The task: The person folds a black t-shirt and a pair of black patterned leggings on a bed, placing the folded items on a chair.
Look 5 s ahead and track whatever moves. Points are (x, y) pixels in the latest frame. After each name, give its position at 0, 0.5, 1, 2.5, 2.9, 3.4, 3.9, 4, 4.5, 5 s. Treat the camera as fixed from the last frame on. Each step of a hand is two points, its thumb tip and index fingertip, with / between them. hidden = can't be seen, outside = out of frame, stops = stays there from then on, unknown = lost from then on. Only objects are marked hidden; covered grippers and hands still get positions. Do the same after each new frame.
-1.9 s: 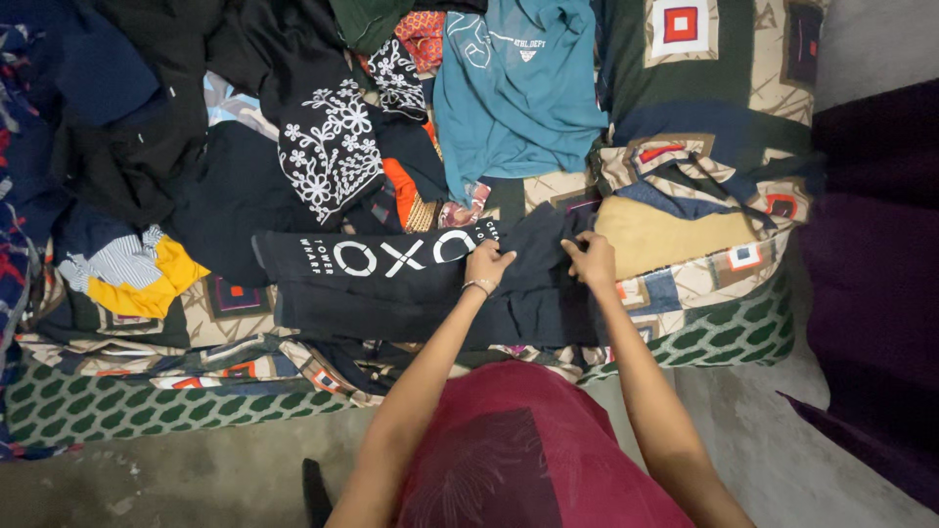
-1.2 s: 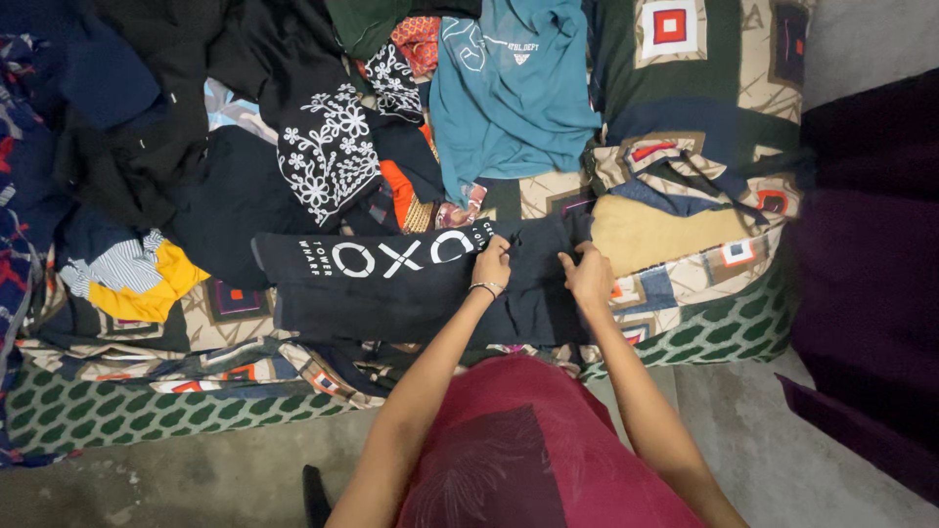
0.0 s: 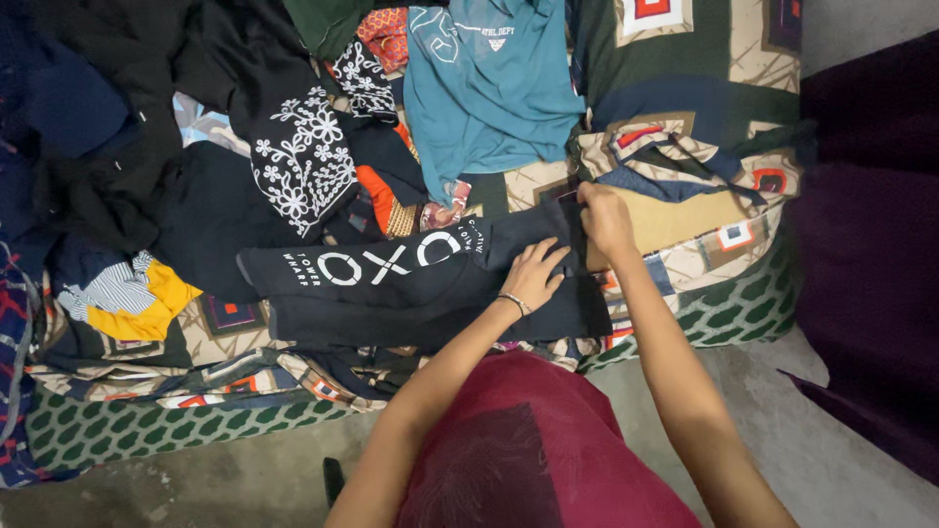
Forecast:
black t-shirt with white OXO print: (425, 282) (434, 276) (426, 270) (445, 278) (436, 280) (419, 290) (428, 284) stops
left hand: (560, 278)/(566, 249) (557, 236)/(577, 211) (576, 237)/(569, 208) (429, 254)/(430, 260) (413, 265)/(417, 268) (342, 288)/(344, 288) (325, 305)/(294, 294) (334, 304)/(304, 290) (326, 304)/(311, 297) (335, 297)/(314, 281)
right hand: (591, 209)/(585, 198) (608, 243)/(615, 242) (567, 296)/(590, 285) (507, 254)/(504, 264) (489, 259)/(494, 268) (379, 272)/(387, 276) (280, 253)/(266, 225) (286, 249)/(274, 229) (267, 249)/(255, 246) (272, 258)/(254, 254)

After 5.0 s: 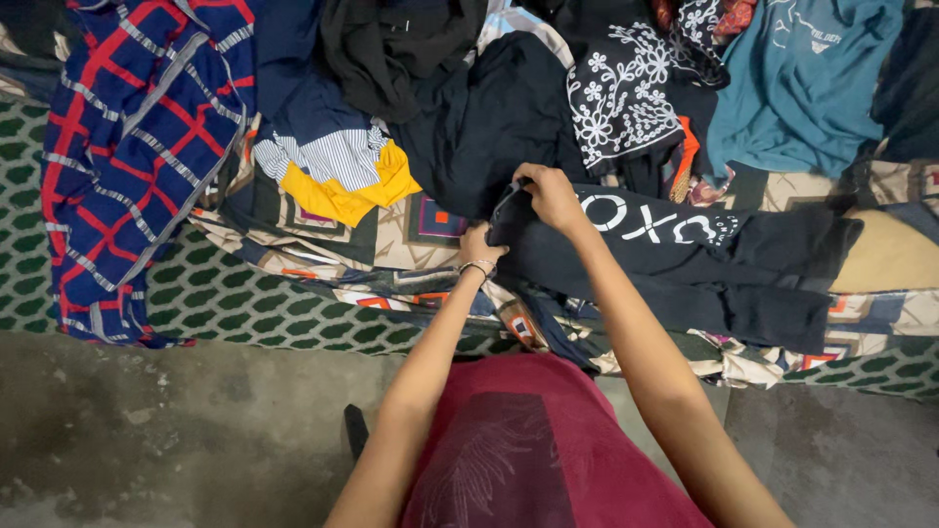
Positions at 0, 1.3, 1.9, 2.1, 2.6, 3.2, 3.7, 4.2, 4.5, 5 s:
black t-shirt with white OXO print: (668, 264) (697, 280) (689, 276) (688, 277) (696, 280) (690, 275) (691, 278) (682, 276) (689, 272) (720, 273)
left hand: (507, 247)/(488, 224) (580, 308)/(572, 286) (617, 304)/(610, 281) (631, 309)/(624, 283) (607, 299)/(600, 288) (581, 288)/(561, 280) (573, 302)/(558, 295) (570, 305)/(563, 291) (574, 306)/(567, 293) (586, 303)/(573, 285)
right hand: (532, 187)/(519, 176) (632, 230)/(615, 216) (634, 247)/(659, 224) (648, 242)/(669, 219) (657, 228)/(683, 214) (596, 218)/(603, 194) (606, 214)/(625, 199) (625, 303)/(656, 303) (633, 310)/(638, 316) (618, 326)/(652, 309)

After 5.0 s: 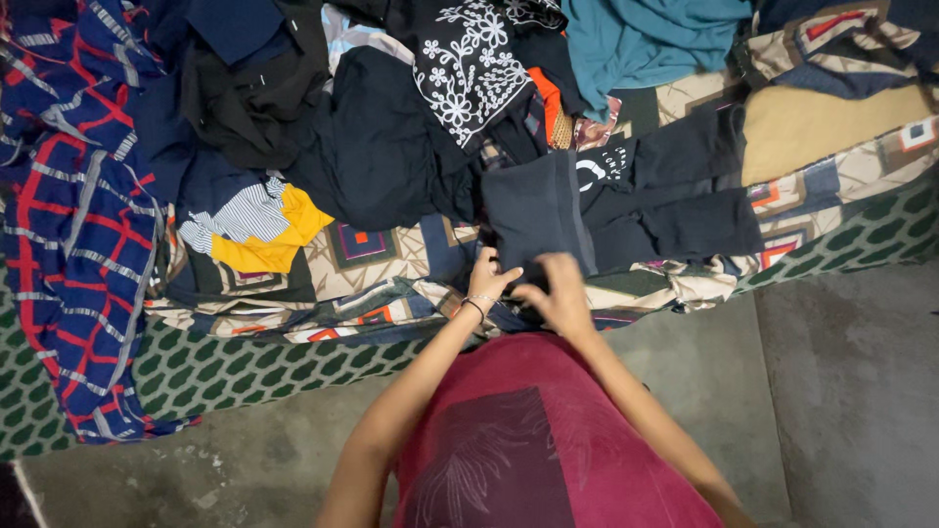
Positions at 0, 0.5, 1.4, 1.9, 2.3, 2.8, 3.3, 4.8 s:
black t-shirt with white OXO print: (616, 199) (626, 194) (704, 174) (664, 170) (665, 178) (686, 172) (611, 98) (485, 140)
left hand: (520, 269)/(505, 257) (528, 248)/(516, 252) (714, 103)/(705, 92) (720, 91)/(714, 79) (692, 130)/(706, 93) (701, 114)/(715, 98) (561, 16)/(587, 1) (518, 211)/(513, 210)
right hand: (524, 280)/(550, 254) (541, 279)/(540, 249) (736, 216)/(734, 214) (721, 210)/(737, 209) (713, 211)/(747, 211) (732, 217)/(752, 217) (601, 181)/(625, 158) (562, 136)/(564, 121)

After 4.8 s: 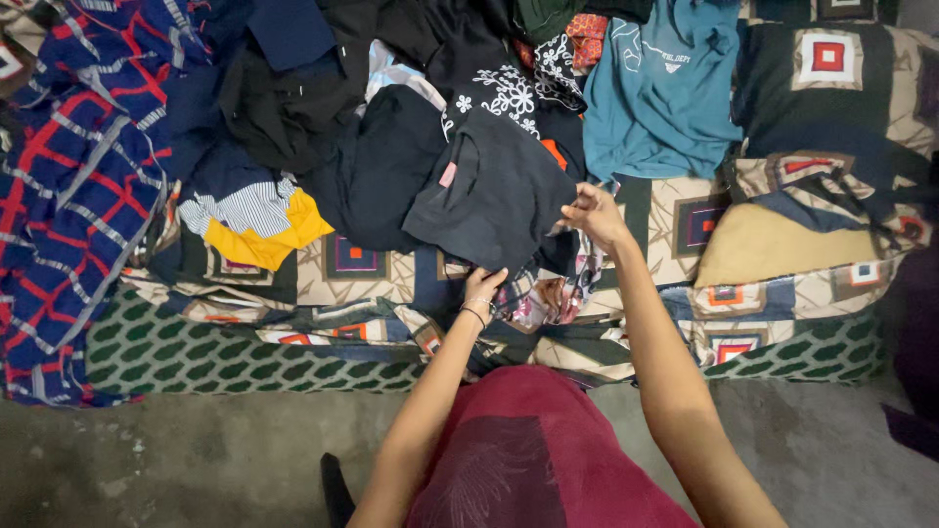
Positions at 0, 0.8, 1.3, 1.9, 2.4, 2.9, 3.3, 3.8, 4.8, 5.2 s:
black t-shirt with white OXO print: (491, 194) (493, 200) (503, 202) (485, 249) (444, 302) (412, 337) (411, 340) (419, 340) (396, 345) (412, 346)
left hand: (509, 265)/(504, 262) (485, 255)/(482, 257) (481, 254)/(481, 242) (429, 270)/(451, 258) (386, 321)/(414, 306) (360, 353)/(366, 330) (368, 350)/(344, 338) (383, 302)/(378, 290) (358, 358)/(332, 343) (371, 355)/(359, 350)
right hand: (565, 207)/(569, 194) (560, 164)/(565, 153) (538, 171)/(547, 162) (530, 226)/(520, 204) (504, 316)/(502, 267) (459, 344)/(457, 299) (463, 345)/(475, 316) (438, 289)/(440, 274) (434, 332)/(453, 308) (449, 339)/(471, 326)

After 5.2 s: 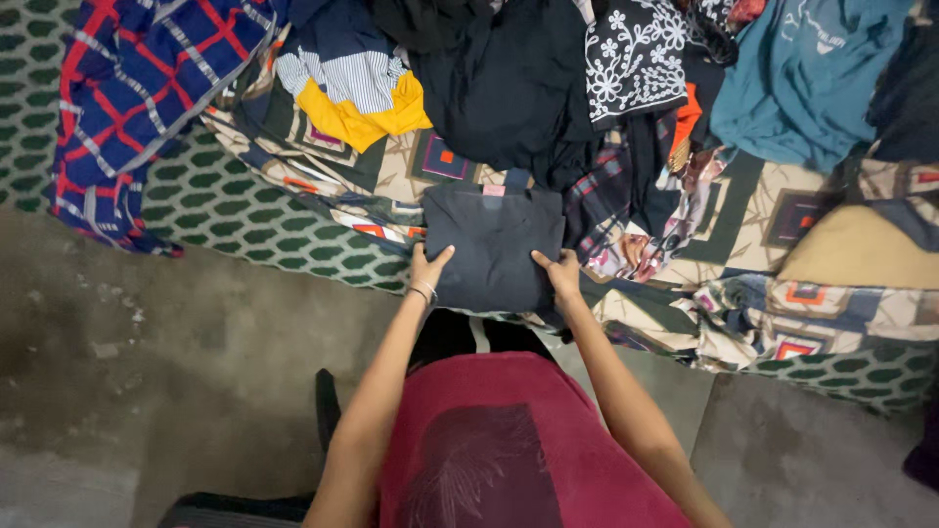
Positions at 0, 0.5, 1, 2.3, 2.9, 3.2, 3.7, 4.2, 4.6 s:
black t-shirt with white OXO print: (493, 249) (503, 260) (472, 225) (236, 59) (131, 65) (69, 42) outside outside outside
left hand: (451, 245)/(434, 241) (449, 261)/(457, 261) (384, 256)/(395, 234) (86, 136)/(110, 107) outside outside outside outside outside
right hand: (535, 250)/(557, 246) (554, 269)/(548, 240) (519, 244)/(515, 200) outside outside outside outside outside outside

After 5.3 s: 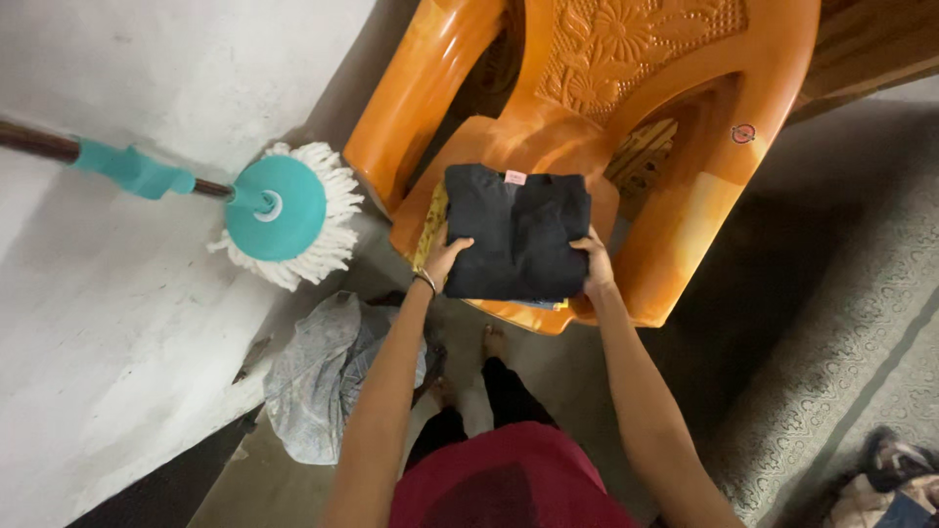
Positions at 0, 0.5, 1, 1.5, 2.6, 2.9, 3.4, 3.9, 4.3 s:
black t-shirt with white OXO print: (516, 235) (488, 218) outside outside outside outside outside hidden hidden
left hand: (469, 241)/(465, 223) (451, 250)/(427, 232) (476, 296)/(472, 259) (502, 395)/(495, 350) outside outside outside outside outside
right hand: (574, 244)/(568, 214) (532, 261)/(555, 231) (524, 296)/(541, 262) (549, 410)/(588, 379) outside outside outside outside outside

